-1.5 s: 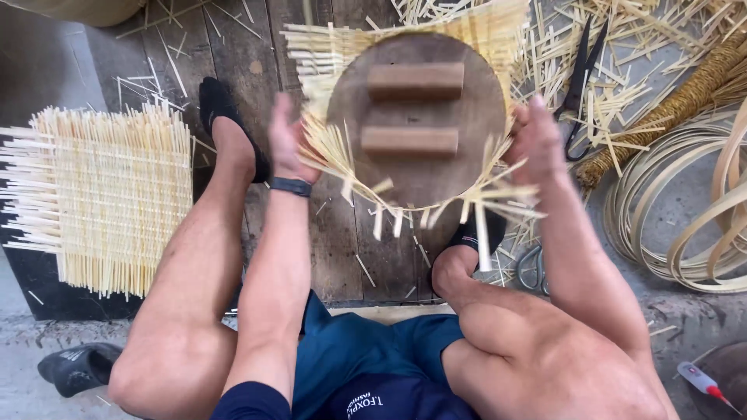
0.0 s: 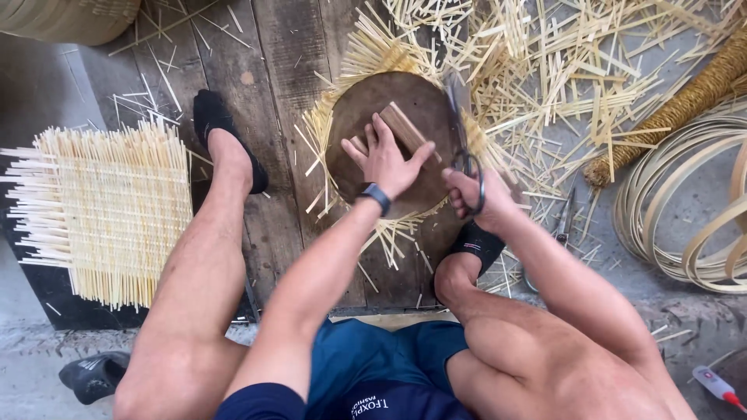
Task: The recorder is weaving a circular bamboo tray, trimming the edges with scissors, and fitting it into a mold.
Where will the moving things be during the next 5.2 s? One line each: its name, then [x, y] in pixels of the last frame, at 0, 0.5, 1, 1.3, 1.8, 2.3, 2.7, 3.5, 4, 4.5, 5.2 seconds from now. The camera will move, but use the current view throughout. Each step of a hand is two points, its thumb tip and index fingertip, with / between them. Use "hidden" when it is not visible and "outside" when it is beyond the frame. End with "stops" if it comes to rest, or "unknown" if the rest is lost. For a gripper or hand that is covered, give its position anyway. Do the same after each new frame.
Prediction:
large black scissors: [461, 146] [505, 139] [495, 112] [508, 114] [504, 118] [504, 119] [507, 113] [474, 93] [479, 91] [488, 100] [507, 114]
left hand: [436, 160]/[379, 116] [436, 166]/[393, 109] [434, 175]/[405, 109] [426, 185]/[417, 115] [412, 185]/[430, 125] [402, 179]/[430, 143] [388, 186]/[420, 158] [441, 136]/[375, 108] [442, 163]/[396, 103] [433, 182]/[414, 107] [404, 178]/[432, 131]
right hand: [460, 170]/[464, 182] [504, 154]/[539, 154] [504, 127]/[537, 118] [534, 129]/[546, 136] [530, 131]/[546, 133] [520, 126]/[541, 130] [524, 123]/[544, 133] [498, 114]/[518, 97] [502, 102]/[528, 101] [505, 119]/[529, 111] [528, 122]/[550, 121]

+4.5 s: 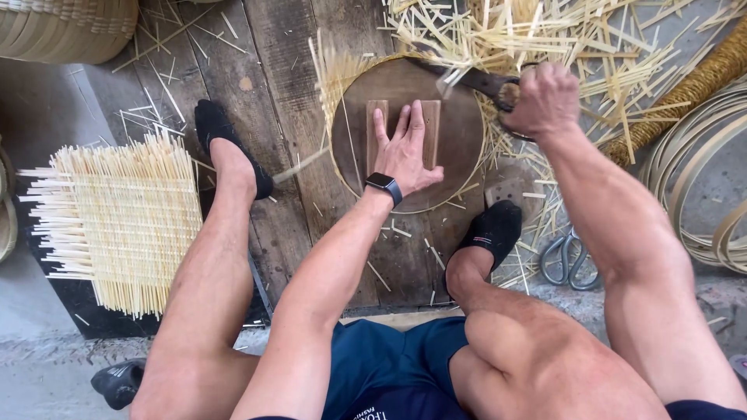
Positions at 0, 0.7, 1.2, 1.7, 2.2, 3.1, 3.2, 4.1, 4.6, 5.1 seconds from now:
round woven bamboo tray on wooden mold: [407, 134] [402, 137] [398, 133] [398, 143] [385, 139] [385, 140] [386, 140] [388, 140] [387, 143] [404, 141]
large black scissors: [493, 86] [515, 99] [511, 99] [509, 102] [503, 97] [479, 89] [468, 108] [501, 97] [476, 89] [578, 75]
left hand: [437, 176]/[412, 101] [408, 173]/[433, 124] [401, 178]/[430, 147] [393, 185]/[420, 177] [408, 180]/[391, 136] [429, 166]/[382, 117] [429, 166]/[382, 117] [413, 169]/[393, 120] [408, 167]/[397, 127] [404, 58]/[394, 62]
right hand: [513, 104]/[538, 94] [537, 106]/[561, 103] [532, 103]/[555, 101] [527, 115]/[555, 108] [523, 99]/[546, 102] [472, 116]/[492, 139] [468, 127]/[492, 151] [528, 98]/[547, 112] [500, 96]/[523, 96] [508, 120]/[527, 99]

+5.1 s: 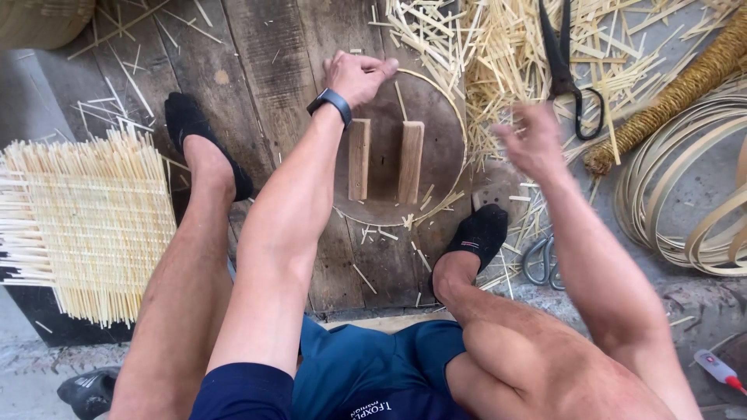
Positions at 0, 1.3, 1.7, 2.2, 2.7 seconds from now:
round woven bamboo tray on wooden mold: [391, 147] [398, 152] [411, 139] [400, 125] [404, 108]
left hand: [394, 61]/[382, 64] [329, 153]/[317, 148] [352, 191]/[359, 191] [377, 191]/[381, 191] [357, 183]/[343, 148]
right hand: [496, 130]/[515, 110] [463, 162]/[471, 166] [464, 179]/[461, 173] [452, 179]/[448, 176] [456, 148]/[460, 130]

